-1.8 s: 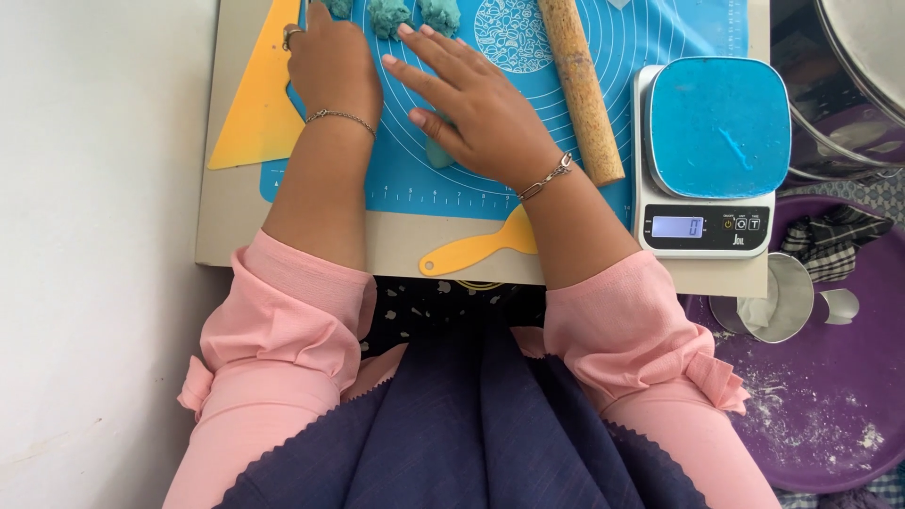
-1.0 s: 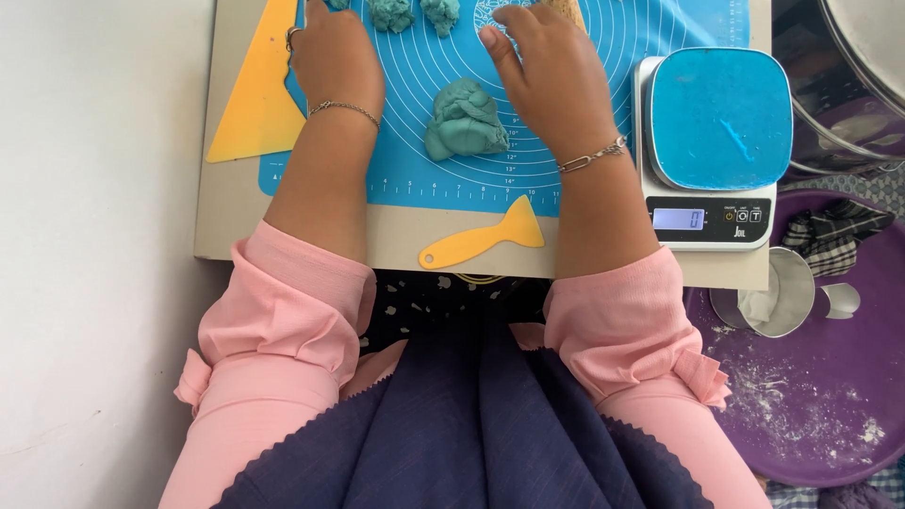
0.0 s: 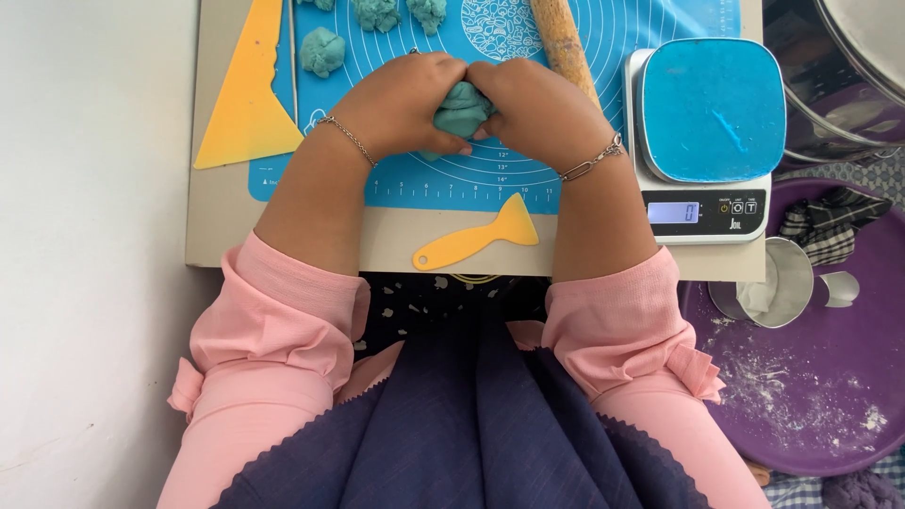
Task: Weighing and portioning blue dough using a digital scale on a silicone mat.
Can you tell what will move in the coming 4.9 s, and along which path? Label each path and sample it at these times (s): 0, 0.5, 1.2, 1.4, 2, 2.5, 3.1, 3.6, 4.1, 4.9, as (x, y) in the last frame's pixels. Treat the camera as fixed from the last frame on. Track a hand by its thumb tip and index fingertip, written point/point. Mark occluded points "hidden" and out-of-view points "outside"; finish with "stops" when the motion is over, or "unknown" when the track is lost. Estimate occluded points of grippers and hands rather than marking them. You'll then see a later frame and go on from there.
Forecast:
large blue dough lump: (462, 110) (440, 109) (440, 111) (449, 123) (482, 153) (483, 137) (531, 154) (501, 147) (515, 160) (528, 175)
left hand: (460, 155)/(463, 91) (448, 138)/(438, 95) (453, 153)/(458, 101) (458, 157)/(465, 113) (485, 180)/(494, 147) (489, 162)/(488, 122) (525, 159)/(547, 123) (482, 149)/(508, 93) (535, 175)/(534, 141) (553, 155)/(532, 136)
right hand: (485, 129)/(480, 96) (455, 159)/(456, 79) (472, 123)/(464, 83) (487, 145)/(483, 137) (531, 206)/(525, 180) (651, 257)/(640, 208) (620, 220)/(646, 174) (514, 182)/(538, 140) (531, 190)/(542, 153) (551, 257)/(535, 223)

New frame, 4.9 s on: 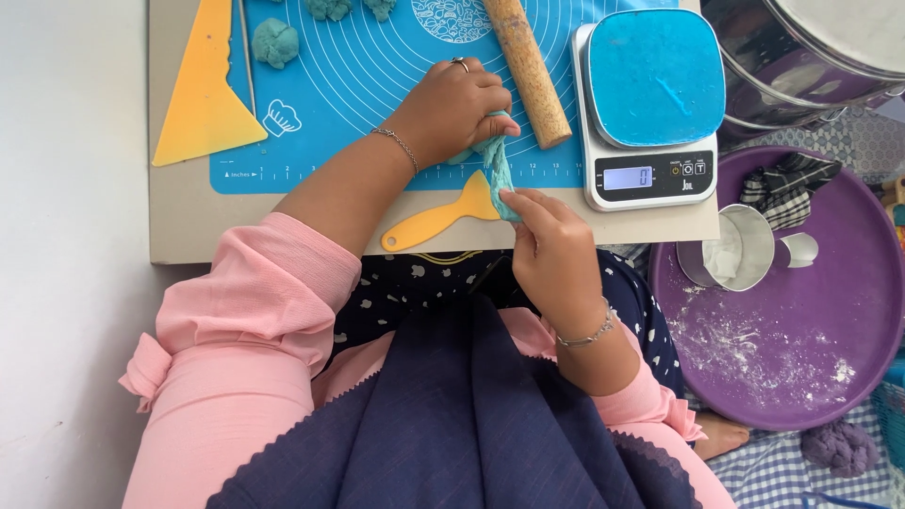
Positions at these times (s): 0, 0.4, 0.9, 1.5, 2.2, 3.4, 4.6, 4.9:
large blue dough lump: (493, 147) (503, 136) (491, 142) (448, 104) (447, 142) (451, 140) (479, 122) hidden
rough blue dough portion: (505, 202) (512, 263) (700, 140) (637, 91) (637, 91) (637, 91) (632, 84) (645, 88)
left hand: (519, 129)/(498, 112) (529, 119)/(499, 106) (508, 96)/(511, 105) (582, 119)/(590, 90) (479, 76)/(460, 80) (481, 133)/(479, 124) (528, 124)/(504, 111) (529, 123)/(507, 111)
right hand: (522, 228)/(504, 195) (555, 277)/(517, 252) (708, 169)/(725, 119) (668, 137)/(705, 98) (440, 157)/(467, 109) (477, 178)/(475, 155) (657, 99)/(655, 71) (530, 178)/(538, 145)

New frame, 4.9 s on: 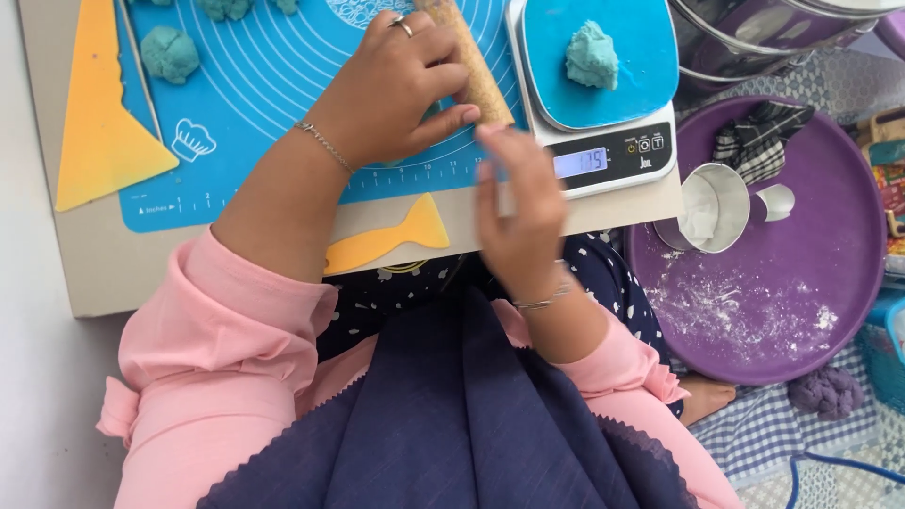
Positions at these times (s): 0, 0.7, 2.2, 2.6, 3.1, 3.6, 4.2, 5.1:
large blue dough lump: hidden hidden (346, 114) (346, 114) (346, 114) (346, 114) (364, 103) (325, 48)
rough blue dough portion: (591, 57) (591, 57) outside outside (224, 11) (215, 4) (213, 25) (213, 25)
left hand: (477, 106)/(451, 95) (461, 108)/(454, 103) outside outside (248, 16)/outside outside (380, 95)/(353, 17) (381, 108)/(360, 14)
right hand: (481, 166)/(482, 132) (448, 176)/(445, 138) outside outside outside outside (406, 143)/(383, 61) (368, 18)/outside

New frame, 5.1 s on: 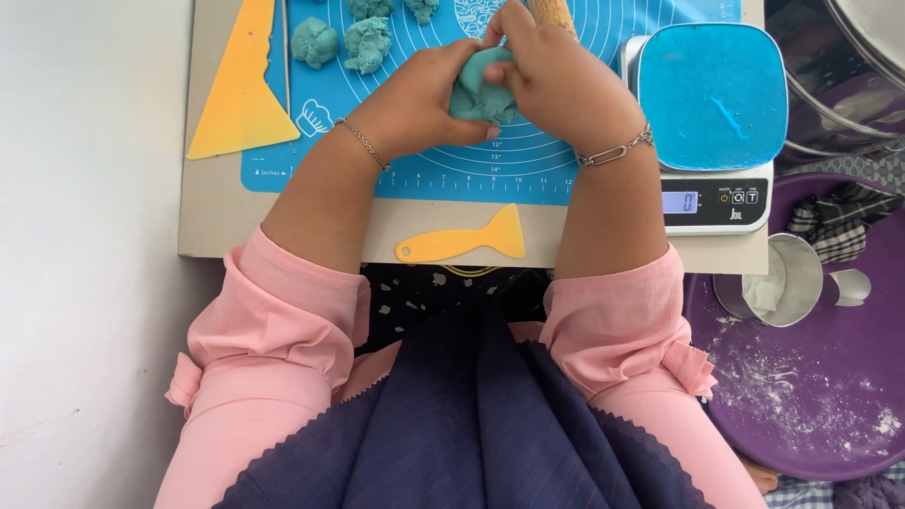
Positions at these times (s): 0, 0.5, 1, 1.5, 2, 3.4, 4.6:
large blue dough lump: (484, 88) (470, 68) (469, 86) (466, 77) (444, 88) (482, 119) (478, 134)
left hand: (490, 141)/(490, 58) (486, 103)/(477, 57) (487, 122)/(476, 61) (479, 100)/(479, 47) (469, 109)/(461, 65) (481, 137)/(507, 91) (533, 131)/(556, 102)
right hand: (499, 62)/(500, 36) (431, 42)/(480, 49) (466, 32)/(469, 46) (491, 24)/(490, 47) (449, 36)/(457, 48) (483, 14)/(482, 28) (686, 155)/(758, 123)

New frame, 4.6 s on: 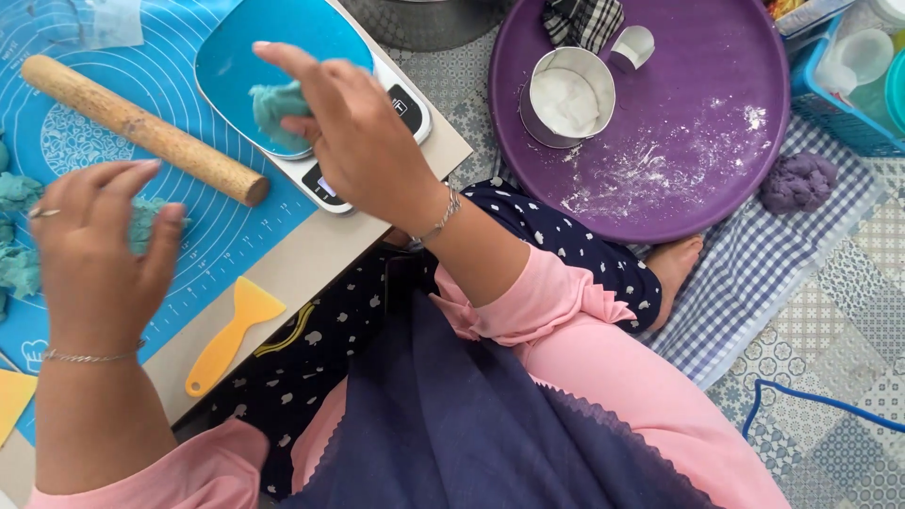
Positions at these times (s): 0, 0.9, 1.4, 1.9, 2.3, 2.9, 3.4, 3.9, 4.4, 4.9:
smooth blue dough portion: (280, 112) (315, 77) (324, 81) stops
left hand: (172, 201)/(150, 168) (333, 166)/(310, 101) (329, 176)/(304, 112) (332, 173)/(300, 104) (288, 164)/(294, 156) (291, 158)/(295, 167) (314, 172)/(307, 166) (247, 134)/(256, 137) (262, 140)/(264, 165) (342, 166)/(312, 109)
right hand: (289, 112)/(267, 55) (314, 85)/(319, 49) (351, 75)/(338, 45) (363, 82)/(339, 36) (343, 186)/(340, 131) (334, 187)/(328, 144) (339, 186)/(329, 142) (390, 213)/(395, 220) (397, 216)/(413, 231) (342, 130)/(346, 81)

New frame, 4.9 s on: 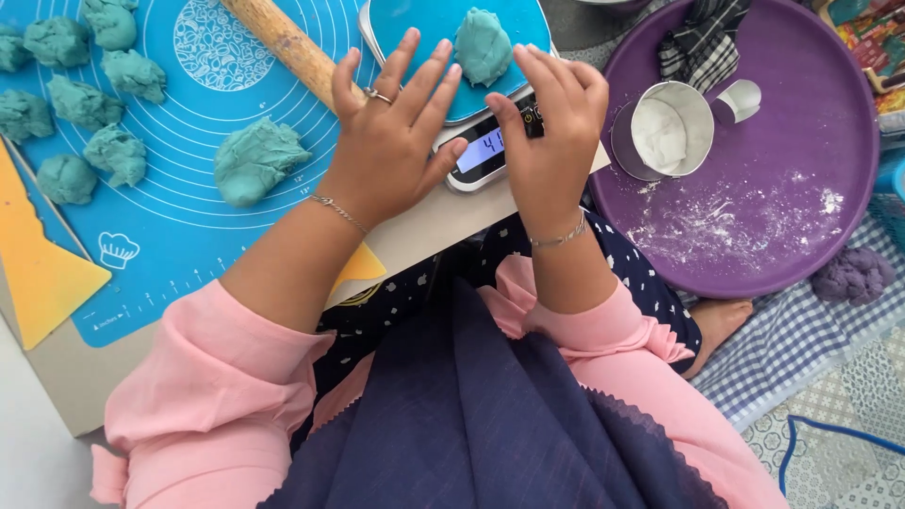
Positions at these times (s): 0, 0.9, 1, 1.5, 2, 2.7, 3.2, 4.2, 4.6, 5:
large blue dough lump: (259, 161) (259, 161) (259, 161) (259, 161) (259, 161) (259, 161) (259, 161) (215, 149) (121, 178) (121, 178)
smooth blue dough portion: (482, 47) (489, 35) (489, 33) (486, 39) (464, 32) (464, 32) (464, 32) (464, 32) (461, 7) outside
left hand: (471, 134)/(460, 70) (505, 124)/(497, 42) (505, 124)/(497, 43) (498, 126)/(489, 37) (446, 117)/(439, 128) (429, 101)/(421, 125) unknown
right hand: (486, 98)/(516, 51) (497, 75)/(499, 59) (499, 75)/(499, 61) (513, 133)/(517, 117) (574, 97)/(579, 86) (568, 89)/(574, 62) (532, 88)/(541, 79) (285, 119)/(269, 94) (457, 41)/outside outside

